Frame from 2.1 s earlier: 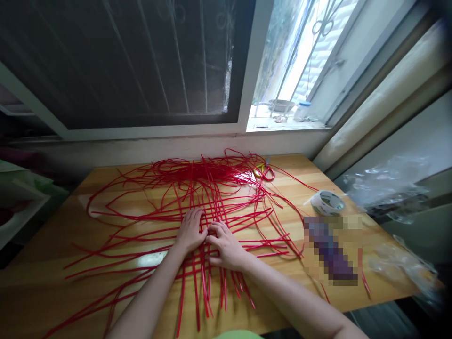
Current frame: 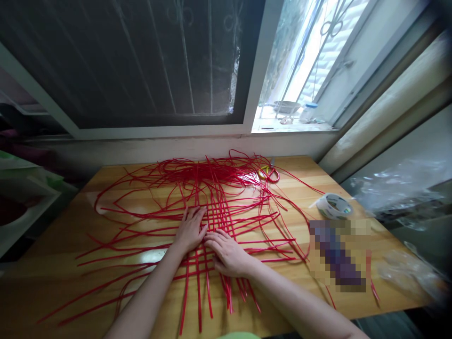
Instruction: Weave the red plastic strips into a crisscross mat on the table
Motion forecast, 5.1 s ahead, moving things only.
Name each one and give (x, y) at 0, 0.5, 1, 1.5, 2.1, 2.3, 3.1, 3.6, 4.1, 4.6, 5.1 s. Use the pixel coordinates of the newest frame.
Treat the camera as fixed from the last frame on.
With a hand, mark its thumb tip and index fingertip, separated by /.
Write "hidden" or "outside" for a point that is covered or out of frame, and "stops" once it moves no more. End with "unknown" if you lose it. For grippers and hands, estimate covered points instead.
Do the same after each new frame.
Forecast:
left hand: (206, 225)/(209, 209) (207, 224)/(211, 211) (197, 218)/(198, 208) (201, 218)/(201, 207) (200, 218)/(199, 204) (191, 217)/(196, 206) (190, 219)/(197, 207) (193, 224)/(197, 209) (198, 222)/(198, 208) (180, 217)/(184, 209) (188, 218)/(190, 208)
right hand: (216, 261)/(203, 247) (213, 254)/(204, 249) (205, 273)/(197, 256) (206, 276)/(206, 257) (207, 279)/(204, 253) (204, 283)/(195, 263) (201, 269)/(196, 261) (202, 263)/(202, 258) (205, 262)/(202, 258) (190, 283)/(185, 268) (195, 284)/(198, 266)

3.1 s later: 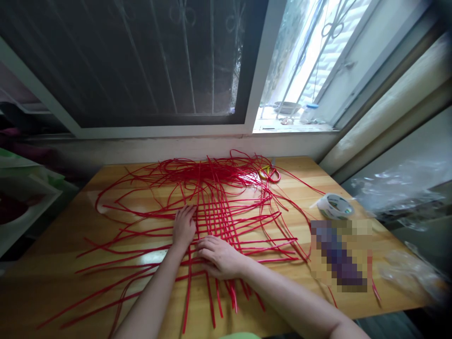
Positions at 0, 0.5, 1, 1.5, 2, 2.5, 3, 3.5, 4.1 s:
left hand: (191, 218)/(198, 207) (194, 223)/(199, 208) (199, 222)/(199, 208) (181, 216)/(185, 208) (190, 218)/(191, 208) (193, 218)/(192, 206) (197, 219)/(196, 207) (195, 215)/(196, 206) (198, 218)/(200, 209)
right hand: (203, 268)/(197, 260) (204, 263)/(203, 258) (207, 261)/(203, 257) (192, 282)/(187, 267) (196, 283)/(199, 266) (197, 288)/(198, 267) (197, 284)/(204, 270) (202, 268)/(199, 263) (204, 262)/(201, 253)

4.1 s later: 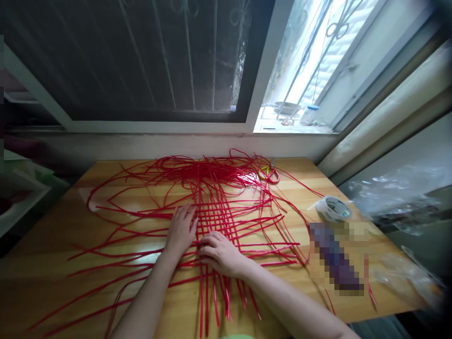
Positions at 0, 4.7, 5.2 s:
red plastic strip lattice mat: (218, 241) (220, 256) (220, 256)
single red plastic strip: hidden (235, 191) (230, 200)
left hand: (196, 219)/(198, 209) (217, 192)/(210, 193) (223, 204)/(224, 203)
right hand: (201, 264)/(199, 255) (238, 188)/(230, 193) (233, 195)/(225, 200)

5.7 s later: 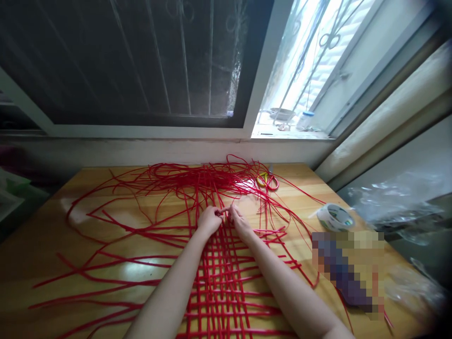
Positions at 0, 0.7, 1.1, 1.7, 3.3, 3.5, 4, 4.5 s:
single red plastic strip: (228, 210) (227, 210) (225, 214) (224, 212) (217, 217) (216, 218) (220, 216) (217, 214)
left hand: (223, 216)/(222, 215) (219, 223)/(223, 213) (210, 210)/(200, 200) (212, 214)/(212, 212) (209, 211)/(205, 201) (213, 218)/(213, 200) unknown
right hand: (231, 207)/(222, 212) (232, 204)/(225, 202) (226, 219)/(223, 211) (225, 212)/(224, 220) (217, 226)/(213, 219) (215, 225)/(211, 218) (220, 219)/(220, 216) (217, 223)/(212, 216)

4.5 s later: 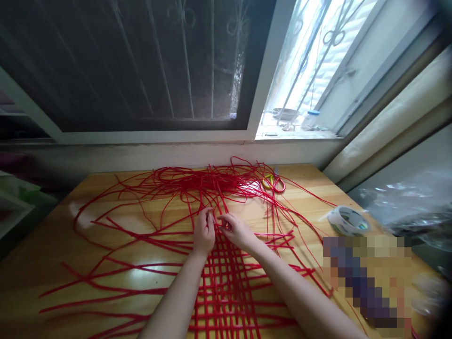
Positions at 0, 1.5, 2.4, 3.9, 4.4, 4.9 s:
left hand: (210, 216)/(212, 210) (216, 224)/(216, 223) (213, 223)/(211, 224) (217, 225)/(219, 223) (210, 215)/(197, 201) (202, 215)/(195, 208)
right hand: (222, 228)/(217, 221) (227, 211)/(222, 218) (223, 215)/(218, 223) (221, 213)/(219, 222) (223, 218)/(218, 218) (215, 229)/(211, 222)

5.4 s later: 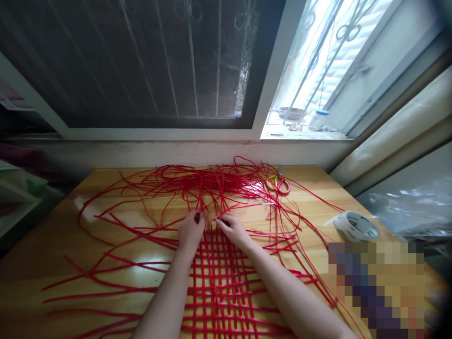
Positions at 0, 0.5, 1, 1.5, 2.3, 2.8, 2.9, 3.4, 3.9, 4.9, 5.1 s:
single red plastic strip: (217, 219) (214, 223) (213, 220) (213, 218) (211, 222) (215, 224) (210, 223) (203, 219) (204, 218) (198, 212) (199, 212)
left hand: (202, 213)/(202, 214) (206, 223)/(206, 221) (210, 221)/(208, 222) (205, 224)/(206, 220) (207, 222)/(201, 205) (189, 210)/(190, 209) (189, 211)/(190, 209) (186, 210)/(185, 214) (194, 220)/(203, 217) unknown
right hand: (217, 220)/(216, 225) (214, 226)/(211, 228) (211, 218)/(213, 220) (212, 216)/(211, 218) (210, 225)/(207, 223) (216, 221)/(213, 213) (209, 228)/(205, 216) (203, 222)/(204, 226) (205, 221)/(202, 221) (217, 218)/(218, 220) (218, 218)/(219, 219)

